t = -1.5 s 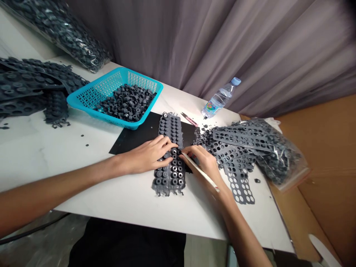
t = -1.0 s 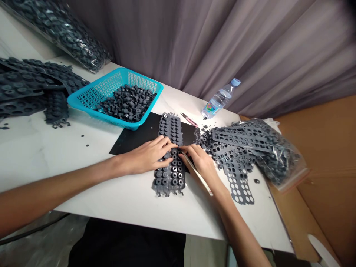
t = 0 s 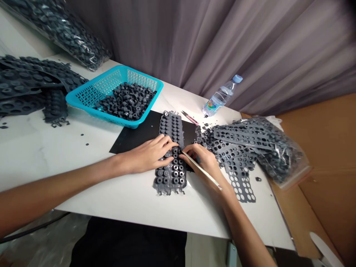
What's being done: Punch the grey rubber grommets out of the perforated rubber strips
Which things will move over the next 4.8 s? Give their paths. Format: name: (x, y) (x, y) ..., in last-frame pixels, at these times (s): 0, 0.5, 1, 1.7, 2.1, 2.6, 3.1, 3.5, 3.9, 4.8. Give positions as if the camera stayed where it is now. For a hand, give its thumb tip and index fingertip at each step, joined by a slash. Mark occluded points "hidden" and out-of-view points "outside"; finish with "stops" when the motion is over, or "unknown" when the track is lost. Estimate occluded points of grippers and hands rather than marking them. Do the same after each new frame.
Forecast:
grey rubber grommet strip: (171, 152) (171, 152) (171, 152) (171, 152) (171, 153) (169, 163) stops
long metal tweezers: (202, 171) (202, 168) (201, 169) (194, 168) (217, 158) (219, 159) (214, 165) (206, 173) (202, 174) (213, 165)
left hand: (175, 158)/(180, 146) (175, 158)/(180, 146) (175, 158)/(180, 146) (175, 159)/(179, 145) (174, 159)/(179, 148) (171, 163)/(175, 159) (169, 161)/(177, 149) (168, 163)/(176, 150) stops
right hand: (182, 156)/(184, 153) (183, 153)/(186, 151) (182, 153)/(185, 151) (185, 146)/(184, 142) (210, 142)/(209, 140) (214, 143)/(212, 141) (195, 148)/(197, 148) (181, 160)/(184, 158) (181, 159)/(182, 154) (205, 143)/(203, 140)

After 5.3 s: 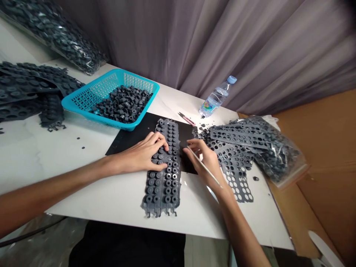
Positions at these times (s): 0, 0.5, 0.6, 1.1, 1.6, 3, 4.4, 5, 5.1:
long metal tweezers: (204, 167) (196, 174) (196, 175) (195, 177) (204, 166) (198, 172) (198, 177) stops
left hand: (165, 165)/(167, 151) (166, 164)/(170, 152) (166, 164)/(170, 152) (166, 164)/(169, 152) (167, 167)/(170, 154) (170, 158)/(171, 151) stops
right hand: (187, 149)/(188, 145) (175, 161)/(177, 158) (175, 162)/(176, 159) (174, 160)/(171, 153) (194, 145)/(194, 141) (179, 156)/(182, 153) (175, 161)/(177, 156) stops

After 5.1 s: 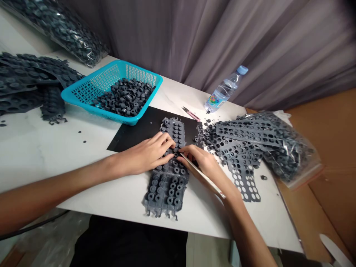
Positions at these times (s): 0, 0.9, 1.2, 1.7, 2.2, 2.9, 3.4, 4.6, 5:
long metal tweezers: (202, 175) (202, 173) (202, 173) (199, 179) (214, 162) (210, 172) (208, 173) (207, 167) (213, 168)
right hand: (180, 158)/(181, 154) (178, 160)/(181, 157) (178, 160)/(182, 157) (177, 156)/(177, 150) (198, 143)/(201, 135) (185, 159)/(186, 159) (185, 157)/(181, 152) (190, 148)/(192, 145) (189, 149)/(192, 149)

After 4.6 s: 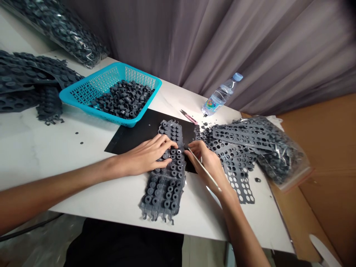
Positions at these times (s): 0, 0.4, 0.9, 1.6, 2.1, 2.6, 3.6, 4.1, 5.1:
long metal tweezers: (204, 169) (209, 170) (201, 171) (197, 173) (204, 164) (198, 170) (197, 174) (197, 177) (197, 171)
right hand: (187, 151)/(189, 148) (187, 152)/(189, 152) (180, 156)/(183, 154) (181, 150)/(182, 145) (191, 145)/(193, 138) (178, 155)/(179, 152) (176, 158)/(178, 152) stops

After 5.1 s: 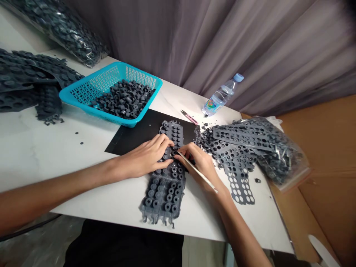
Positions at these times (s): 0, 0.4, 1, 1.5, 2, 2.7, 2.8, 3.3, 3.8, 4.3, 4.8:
long metal tweezers: (197, 172) (196, 176) (208, 162) (205, 168) (200, 171) (207, 160) (209, 160) (197, 165) (203, 165) (198, 170) (196, 172)
left hand: (174, 160)/(173, 148) (174, 160)/(173, 148) (173, 162)/(174, 148) (173, 165)/(177, 146) stops
right hand: (176, 157)/(179, 154) (176, 154)/(175, 148) (194, 145)/(197, 138) (184, 156)/(184, 155) (181, 154)/(180, 149) (200, 142)/(202, 140) (201, 142)/(203, 140) (177, 152)/(179, 150) (184, 149)/(185, 148) (177, 156)/(180, 154) (176, 155)/(174, 147)

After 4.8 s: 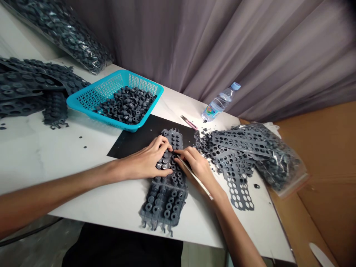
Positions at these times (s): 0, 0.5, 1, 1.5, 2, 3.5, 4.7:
long metal tweezers: (195, 177) (199, 167) (200, 175) (197, 176) (196, 179) (197, 179) (200, 180)
right hand: (176, 159)/(174, 152) (189, 148)/(189, 144) (179, 161)/(181, 158) (177, 160)/(178, 155) (178, 160)/(178, 157) (179, 161)/(180, 158) (179, 163)/(182, 160)

